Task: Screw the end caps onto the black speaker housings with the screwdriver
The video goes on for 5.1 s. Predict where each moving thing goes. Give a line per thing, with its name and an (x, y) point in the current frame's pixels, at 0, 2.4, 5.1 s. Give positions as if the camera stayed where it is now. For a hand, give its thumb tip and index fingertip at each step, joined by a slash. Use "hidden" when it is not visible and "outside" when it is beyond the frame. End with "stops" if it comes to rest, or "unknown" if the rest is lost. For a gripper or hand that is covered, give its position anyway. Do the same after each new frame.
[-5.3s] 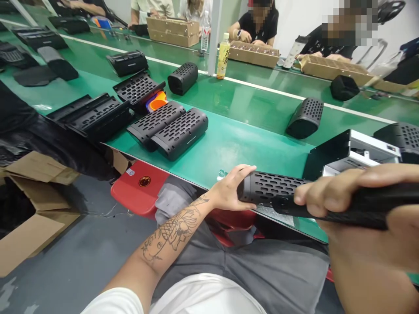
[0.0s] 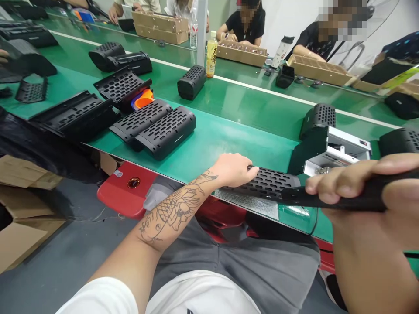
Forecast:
black electric screwdriver: (360, 194) (312, 194) hidden
black perforated speaker housing: (262, 184) (253, 183) (275, 103)
black perforated speaker housing: (191, 82) (191, 82) (245, 88)
left hand: (258, 168)/(248, 174) (258, 176)/(255, 175) (226, 105)/(220, 88)
right hand: (401, 189)/(383, 177) (339, 190)/(330, 175) unknown

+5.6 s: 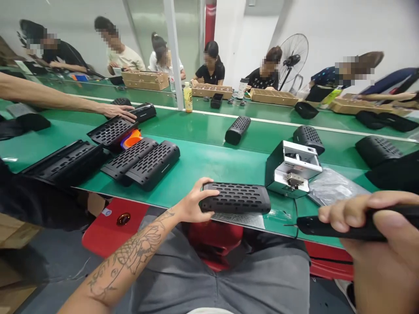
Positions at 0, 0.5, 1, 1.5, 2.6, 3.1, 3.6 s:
black electric screwdriver: (370, 225) (324, 188) (298, 195) (292, 197) hidden (328, 171) (291, 200)
black perforated speaker housing: (234, 198) (231, 195) (224, 193) (222, 195) (227, 194) (231, 193) (223, 197)
left hand: (211, 211)/(219, 193) (209, 211)/(219, 195) (211, 212)/(221, 194) (211, 212)/(221, 194) (215, 216)/(217, 184) (218, 217)/(218, 185) (222, 218)/(220, 185)
right hand: (378, 214)/(376, 208) (290, 186)/(295, 191) (288, 199)/(291, 193) (286, 201)/(290, 194) unknown

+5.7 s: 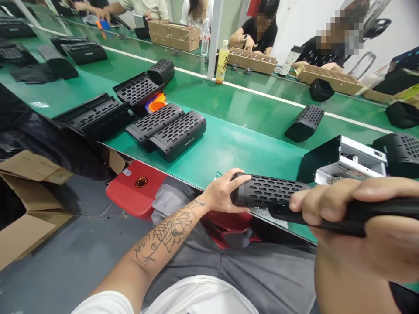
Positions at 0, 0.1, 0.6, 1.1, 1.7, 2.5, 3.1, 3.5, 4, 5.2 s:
black electric screwdriver: hidden (346, 207) (318, 189) (356, 191) outside (408, 207) (406, 203) (417, 180) hidden (379, 188)
black perforated speaker housing: (270, 194) (267, 192) (261, 192) (258, 191) (277, 205) (265, 188) (266, 188) (270, 190) (270, 190) (266, 190)
left hand: (249, 212)/(251, 178) (249, 213)/(251, 178) (250, 212)/(251, 178) (252, 214)/(242, 181) (270, 218)/(295, 194) (269, 205)/(281, 174) (269, 206)/(282, 174) (292, 204)/(281, 172) (281, 185)/(265, 175) (281, 184)/(263, 181)

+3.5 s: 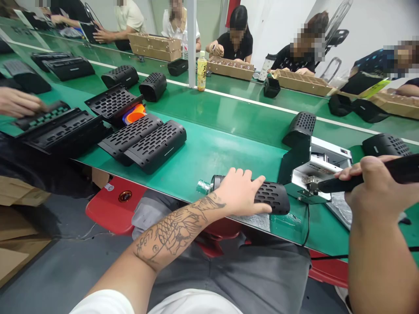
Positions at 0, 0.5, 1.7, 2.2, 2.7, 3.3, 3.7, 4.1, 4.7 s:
black electric screwdriver: (373, 176) hidden (328, 193) (375, 178) (317, 223) (278, 197) (287, 195) (403, 163) (414, 180)
black perforated speaker housing: (251, 194) (250, 195) (247, 196) (259, 197) (253, 197) (242, 199) (242, 198) (257, 194) (256, 106)
left hand: (271, 207)/(261, 175) (259, 189)/(246, 180) (259, 189)/(245, 185) (262, 190)/(251, 182) (255, 193)/(250, 180) (252, 194)/(252, 189) (252, 195)/(252, 190) (224, 212)/(241, 183) (260, 121)/(248, 107)

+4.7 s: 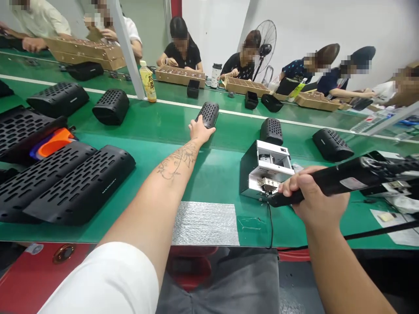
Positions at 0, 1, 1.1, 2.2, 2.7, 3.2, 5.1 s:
black electric screwdriver: (327, 181) (336, 288) (333, 283) (294, 242) (306, 179) (267, 261) hidden
black perforated speaker housing: (208, 116) (201, 146) stops
black perforated speaker housing: (82, 185) (211, 221) (213, 221) (211, 221) (207, 221) stops
left hand: (215, 131)/(201, 117) (204, 228)/(227, 205) (207, 229)/(231, 207) (209, 227)/(233, 207) (217, 229)/(221, 199) (203, 204)/(205, 194) (205, 207)/(209, 194)
right hand: (299, 175)/(297, 181) (365, 302)/(343, 256) (365, 302)/(343, 256) (275, 250)/(286, 240) (288, 163)/(296, 170) (293, 291)/(280, 234) unknown

